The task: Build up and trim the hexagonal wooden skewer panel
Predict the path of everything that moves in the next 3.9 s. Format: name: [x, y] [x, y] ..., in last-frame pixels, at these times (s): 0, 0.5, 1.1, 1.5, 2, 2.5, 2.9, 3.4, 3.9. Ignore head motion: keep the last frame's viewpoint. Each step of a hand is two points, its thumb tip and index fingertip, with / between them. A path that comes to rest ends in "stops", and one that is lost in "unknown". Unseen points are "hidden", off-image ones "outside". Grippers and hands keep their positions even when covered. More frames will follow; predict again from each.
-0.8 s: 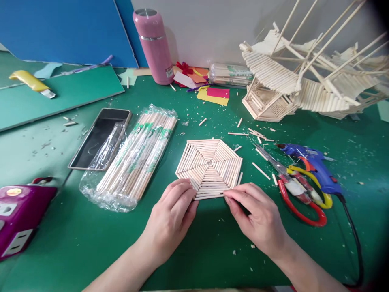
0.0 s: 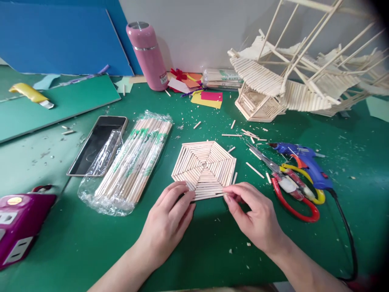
hexagonal wooden skewer panel: [204, 168] [208, 167] [207, 165] [206, 165] [206, 168] [203, 167] [203, 165] [210, 161] [214, 157]
left hand: [190, 205]/[198, 197] [210, 204]/[214, 200] [214, 206]/[219, 196] [214, 202]/[218, 196] [192, 197]/[193, 200] [201, 203]/[209, 196] [199, 203]/[208, 197] [184, 199]/[174, 185] [217, 184]/[214, 184]
right hand: [229, 199]/[222, 193] [238, 190]/[235, 192] [234, 191]/[228, 188] [234, 190]/[228, 188] [242, 182]/[245, 168] [241, 172]/[241, 157] [229, 175]/[225, 162] [237, 171]/[231, 160] [255, 171]/[237, 150]

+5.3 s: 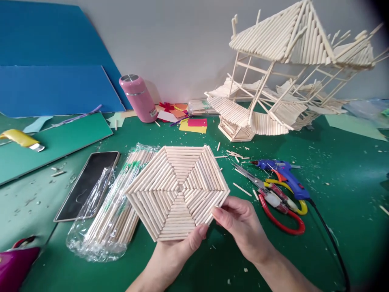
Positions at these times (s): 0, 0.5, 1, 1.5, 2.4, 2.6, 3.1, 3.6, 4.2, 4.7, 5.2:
hexagonal wooden skewer panel: [179, 191] [180, 191] [179, 190] [180, 187] [178, 190] [178, 191] [179, 188] [187, 186] [187, 186] [207, 205] [208, 216]
left hand: [202, 224]/[201, 226] [202, 226]/[198, 231] [206, 222]/[200, 230] [202, 219]/[200, 230] [204, 221]/[202, 230] [205, 220]/[203, 231] [203, 217]/[201, 228] [187, 207]/[193, 196] [188, 200]/[182, 182] [155, 201]/[181, 195] [204, 217]/[206, 203]
right hand: [213, 210]/[202, 211] [214, 207]/[203, 209] [214, 208]/[206, 212] [211, 210]/[206, 218] [213, 207]/[214, 220] [214, 206]/[213, 219] [215, 206]/[211, 216] [218, 203]/[215, 213] [213, 205]/[212, 215] [242, 205]/[241, 212] [240, 209]/[246, 217]

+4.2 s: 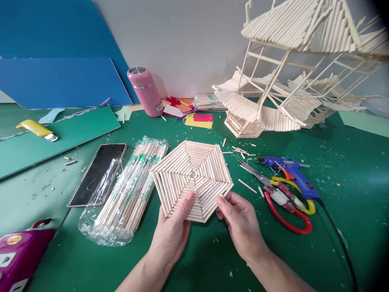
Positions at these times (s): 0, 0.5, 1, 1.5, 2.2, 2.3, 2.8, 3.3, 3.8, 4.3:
hexagonal wooden skewer panel: [192, 178] [212, 197] [212, 209] [211, 208] stops
left hand: [193, 192]/[187, 175] [161, 190]/[187, 187] [209, 210]/[210, 196] [207, 209]/[209, 194] [208, 209]/[209, 197] [208, 209]/[208, 196] [209, 207]/[209, 191] [209, 208]/[209, 190] [210, 208]/[210, 190] [210, 208]/[209, 193]
right hand: [218, 198]/[216, 208] [248, 199]/[246, 207] [245, 204]/[250, 212] [242, 202]/[248, 209] [241, 204]/[249, 211] [240, 201]/[248, 209] [243, 196]/[238, 200] [243, 196]/[240, 205] stops

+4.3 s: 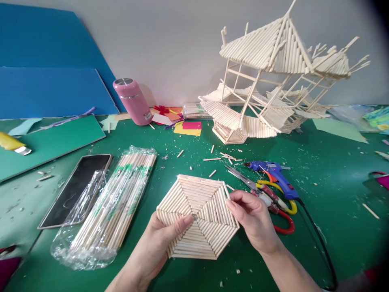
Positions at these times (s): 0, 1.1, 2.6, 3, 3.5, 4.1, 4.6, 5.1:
left hand: [196, 218]/[197, 202] [196, 216]/[194, 200] [195, 215]/[195, 199] [195, 215]/[194, 199] [194, 214]/[194, 197] [193, 211]/[190, 194] [196, 215]/[199, 206] [190, 177]/[188, 169]
right hand: [227, 202]/[227, 210] [227, 201]/[225, 210] [225, 200]/[225, 214] [226, 199]/[224, 213] [225, 196]/[227, 210] [228, 208]/[237, 220] [231, 204]/[228, 210] [222, 237]/[216, 233]

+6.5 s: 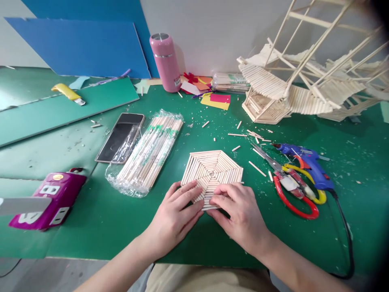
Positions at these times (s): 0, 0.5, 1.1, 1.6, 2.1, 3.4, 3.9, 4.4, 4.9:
hexagonal wooden skewer panel: [212, 177] [212, 176] [212, 177] [212, 177] [212, 176] [213, 178] [217, 170] [216, 171] [219, 173]
left hand: [197, 211]/[207, 207] [196, 209]/[205, 205] [197, 210]/[205, 199] [196, 209]/[204, 201] [193, 208]/[203, 202] [185, 194]/[190, 178] [183, 201]/[183, 176] [223, 225]/[214, 181] [220, 219]/[221, 191]
right hand: [210, 208]/[211, 205] [210, 206]/[211, 205] [207, 208]/[209, 198] [207, 207]/[207, 199] [207, 206]/[207, 197] [241, 192]/[247, 168] [239, 172]/[232, 165] [242, 172]/[231, 165] [246, 171]/[233, 162]

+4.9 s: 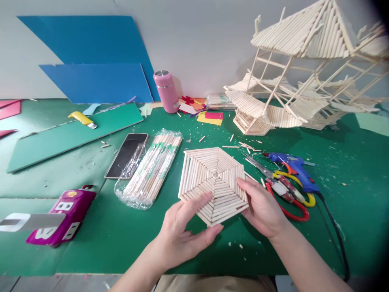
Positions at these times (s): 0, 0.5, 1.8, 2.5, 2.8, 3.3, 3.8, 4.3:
hexagonal wooden skewer panel: [214, 182] [214, 183] [208, 180] [200, 173] [201, 172] [209, 179] [209, 182] [212, 180]
left hand: [216, 222]/[214, 196] [213, 226]/[214, 199] [204, 219]/[204, 196] [199, 209]/[198, 188] [199, 209]/[196, 187] [207, 222]/[206, 196] [208, 223]/[209, 202] [209, 220]/[203, 186]
right hand: [236, 178]/[226, 172] [236, 179]/[228, 172] [237, 183]/[230, 191] [259, 186]/[257, 185] [248, 191]/[242, 185] [241, 192]/[241, 207] [239, 196]/[240, 211] [241, 192]/[244, 208]

